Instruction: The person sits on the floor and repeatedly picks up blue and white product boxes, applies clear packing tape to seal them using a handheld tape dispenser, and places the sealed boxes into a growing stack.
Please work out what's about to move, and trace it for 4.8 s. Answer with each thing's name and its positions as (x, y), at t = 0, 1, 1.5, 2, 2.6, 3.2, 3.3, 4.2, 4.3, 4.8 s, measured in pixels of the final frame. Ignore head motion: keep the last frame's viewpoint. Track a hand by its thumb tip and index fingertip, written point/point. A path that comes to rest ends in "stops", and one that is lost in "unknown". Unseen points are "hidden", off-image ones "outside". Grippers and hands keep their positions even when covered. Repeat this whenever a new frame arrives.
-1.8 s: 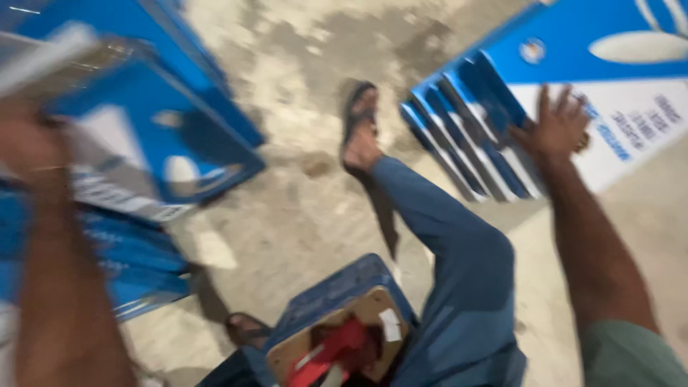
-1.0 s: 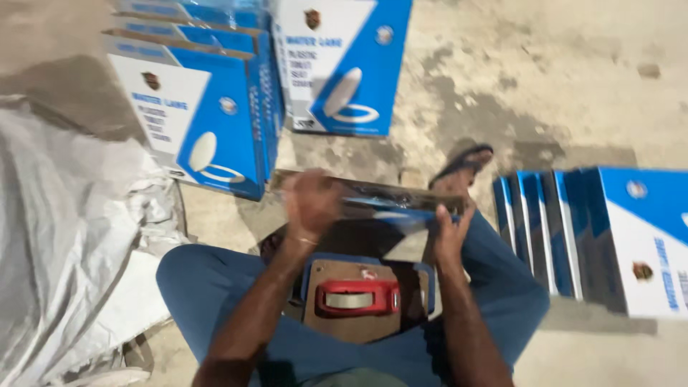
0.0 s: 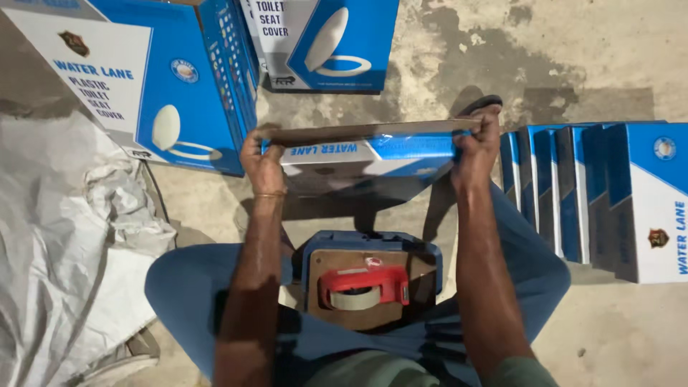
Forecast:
blue and white toilet seat box: (365, 161) (353, 226) (364, 224) (362, 232) (337, 174) (346, 173) (345, 172) (346, 222) (440, 176) outside
left hand: (281, 155)/(276, 138) (387, 181)/(398, 148) (387, 183)/(399, 148) (378, 189)/(400, 164) (316, 182)/(303, 136) (335, 187)/(318, 140) (334, 188)/(317, 141) (262, 164)/(262, 148) (244, 158)/(249, 159) (278, 160)/(279, 159)
right hand: (464, 149)/(477, 133) (385, 288)/(377, 274) (410, 262)/(415, 258) (398, 172)/(395, 178) (394, 271)/(392, 261) (375, 197)/(384, 197) (352, 178)/(356, 182) (422, 203)/(444, 169) (536, 175)/(585, 150) outside

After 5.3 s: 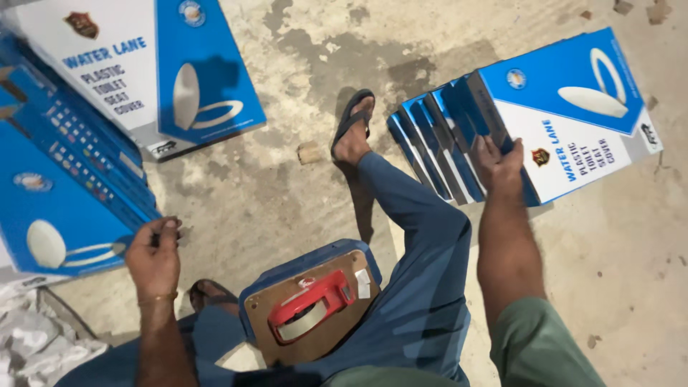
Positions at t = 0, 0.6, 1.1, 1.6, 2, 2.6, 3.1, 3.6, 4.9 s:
blue and white toilet seat box: (561, 116) (379, 288) stops
blue and white toilet seat box: (52, 210) outside outside (230, 236) (211, 274) (204, 289) (193, 318) (215, 291) (234, 244)
left hand: (169, 225)/(172, 223) (40, 149)/outside outside/(2, 163) (249, 227)/(253, 212) (205, 265)/(183, 260) (145, 287)/(76, 307) (141, 290)/(116, 296) (130, 279)/(119, 291) (127, 253)/(143, 253)
right hand: (522, 136)/(486, 133) (387, 178)/(387, 178) (348, 191)/(351, 189) (315, 169)/(324, 150) (286, 231)/(274, 209) (278, 238)/(232, 239) (254, 279)/(243, 254) (274, 244)/(281, 230) (365, 132)/(347, 141)

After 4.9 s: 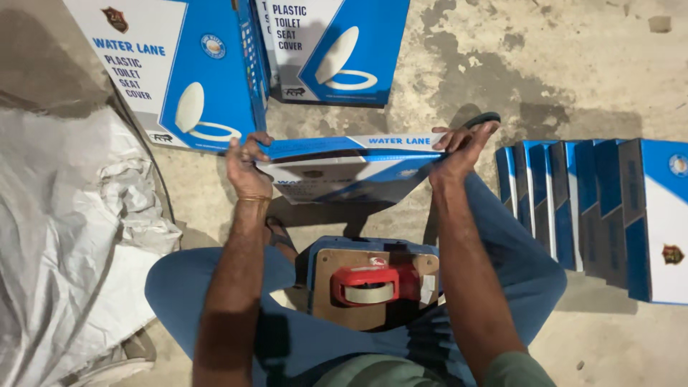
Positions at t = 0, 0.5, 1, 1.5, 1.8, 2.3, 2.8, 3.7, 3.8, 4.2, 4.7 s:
blue and white toilet seat box: (353, 167) (346, 174) (332, 162) (313, 166) (331, 160) (336, 158) (320, 150) (339, 144) (337, 145) (330, 154) (367, 176)
left hand: (259, 144)/(269, 150) (373, 188)/(377, 149) (355, 161)/(349, 131) (355, 158)/(342, 145) (357, 163)/(353, 128) (350, 168)/(368, 138) (323, 172)/(301, 126) (304, 178)/(305, 144) (304, 179)/(305, 146) (311, 174)/(300, 150) (281, 146)/(280, 134)
right hand: (489, 130)/(468, 133) (457, 118)/(437, 138) (391, 276)/(381, 265) (409, 270)/(420, 267) (398, 218)/(404, 218) (371, 158)/(377, 167) (389, 273)/(380, 263) (359, 204)/(365, 204) (330, 187)/(337, 190) (322, 180)/(342, 181) (360, 189)/(354, 168)

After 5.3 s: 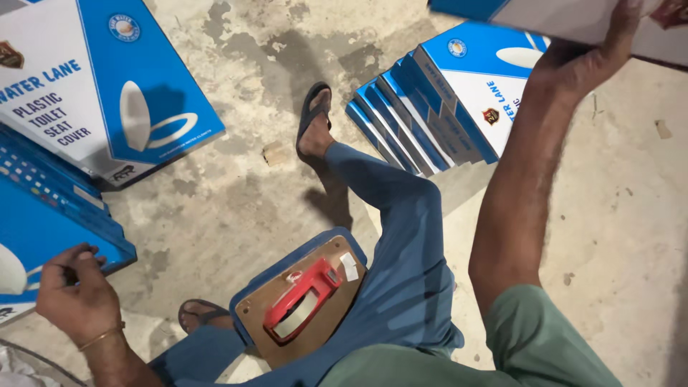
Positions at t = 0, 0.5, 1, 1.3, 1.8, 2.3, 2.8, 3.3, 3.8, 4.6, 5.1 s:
blue and white toilet seat box: (581, 22) (519, 75) (524, 72) (526, 68) (480, 73) (480, 73) hidden hidden hidden hidden hidden
red tape dispenser: (302, 302) (302, 302) (302, 302) (302, 302) (302, 302) (302, 302) (286, 282) (282, 291) (271, 284) (278, 284) (230, 271)
blue crate stool with wooden top: (301, 299) (301, 299) (301, 299) (301, 299) (301, 299) (282, 285) (267, 266) (264, 264) (260, 265) (263, 265) (221, 254)
left hand: (81, 261)/(87, 254) (110, 251)/(112, 247) (133, 247)/(132, 244) (147, 252)/(145, 248) (187, 254)/(180, 247) (216, 269)/(212, 279) (203, 268)/(203, 276) (213, 270)/(211, 278) (210, 265)/(209, 269) (212, 269)/(214, 275) (170, 252)/(171, 260)
right hand: (617, 25)/outside (485, 101)/(464, 112) (536, 125)/(545, 132) (530, 118)/(535, 108) (541, 103)/(558, 109) (291, 209)/(304, 209) (300, 207)/(311, 216) (300, 223)/(310, 223) (294, 214)/(304, 219) (302, 214)/(308, 216) (275, 190)/(283, 194)

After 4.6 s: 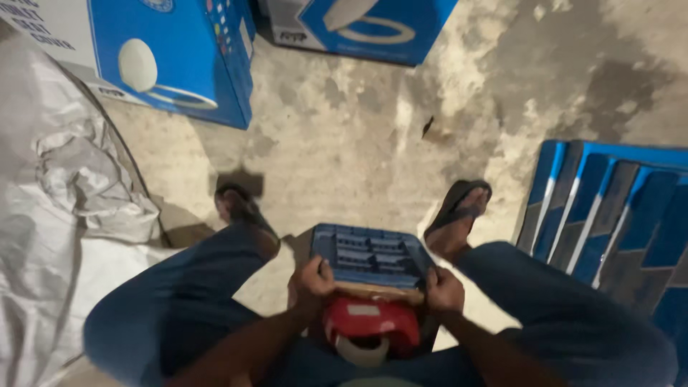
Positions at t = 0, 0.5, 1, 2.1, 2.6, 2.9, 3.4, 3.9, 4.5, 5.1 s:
blue and white toilet seat box: (129, 59) (129, 59) (129, 59) (129, 59) (155, 94) (253, 156) (305, 165) (326, 191) (357, 216) (358, 161)
red tape dispenser: (371, 328) (352, 308) (336, 325) (374, 364) stops
blue crate stool with wooden top: (368, 290) (349, 275) (336, 330) (376, 360) stops
left hand: (326, 255)/(323, 259) (311, 220)/(305, 225) (309, 208)/(305, 211) (316, 169)/(300, 151) (207, 88)/(207, 70) (316, 192)/(319, 186) (358, 233)/(347, 180) (334, 242)/(327, 225) (321, 250)/(310, 253) (260, 192)/(230, 167)
right hand: (429, 264)/(430, 267) (431, 234)/(433, 241) (423, 231)/(422, 241) (430, 234)/(436, 239) (426, 223)/(435, 223) (426, 214)/(441, 194) (405, 210)/(459, 187) (392, 239)/(403, 227) (331, 303)/(342, 256) (486, 172)/(496, 162)

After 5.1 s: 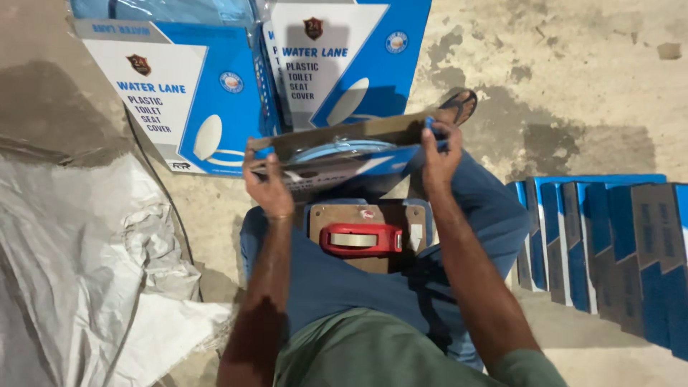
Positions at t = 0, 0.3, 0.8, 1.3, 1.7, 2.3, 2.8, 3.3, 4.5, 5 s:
blue and white toilet seat box: (344, 161) (337, 152) (340, 161) (341, 163) (342, 181) (354, 164) (359, 158) (355, 158) (348, 150) (350, 146)
left hand: (271, 162)/(251, 151) (262, 146)/(245, 139) (253, 152)/(254, 145) (316, 169)/(296, 142) (367, 181)/(372, 147) (365, 177)/(377, 143) (378, 161)/(389, 126) (376, 161)/(385, 125) (330, 178)/(321, 130) (326, 178)/(319, 131)
right hand: (426, 135)/(432, 129) (414, 123)/(420, 116) (436, 118)/(428, 114) (461, 111)/(431, 126) (385, 163)/(397, 144) (390, 181)/(396, 142) (397, 250)/(391, 241) (423, 256)/(427, 255) (401, 247)/(399, 243) (423, 242)/(429, 245)

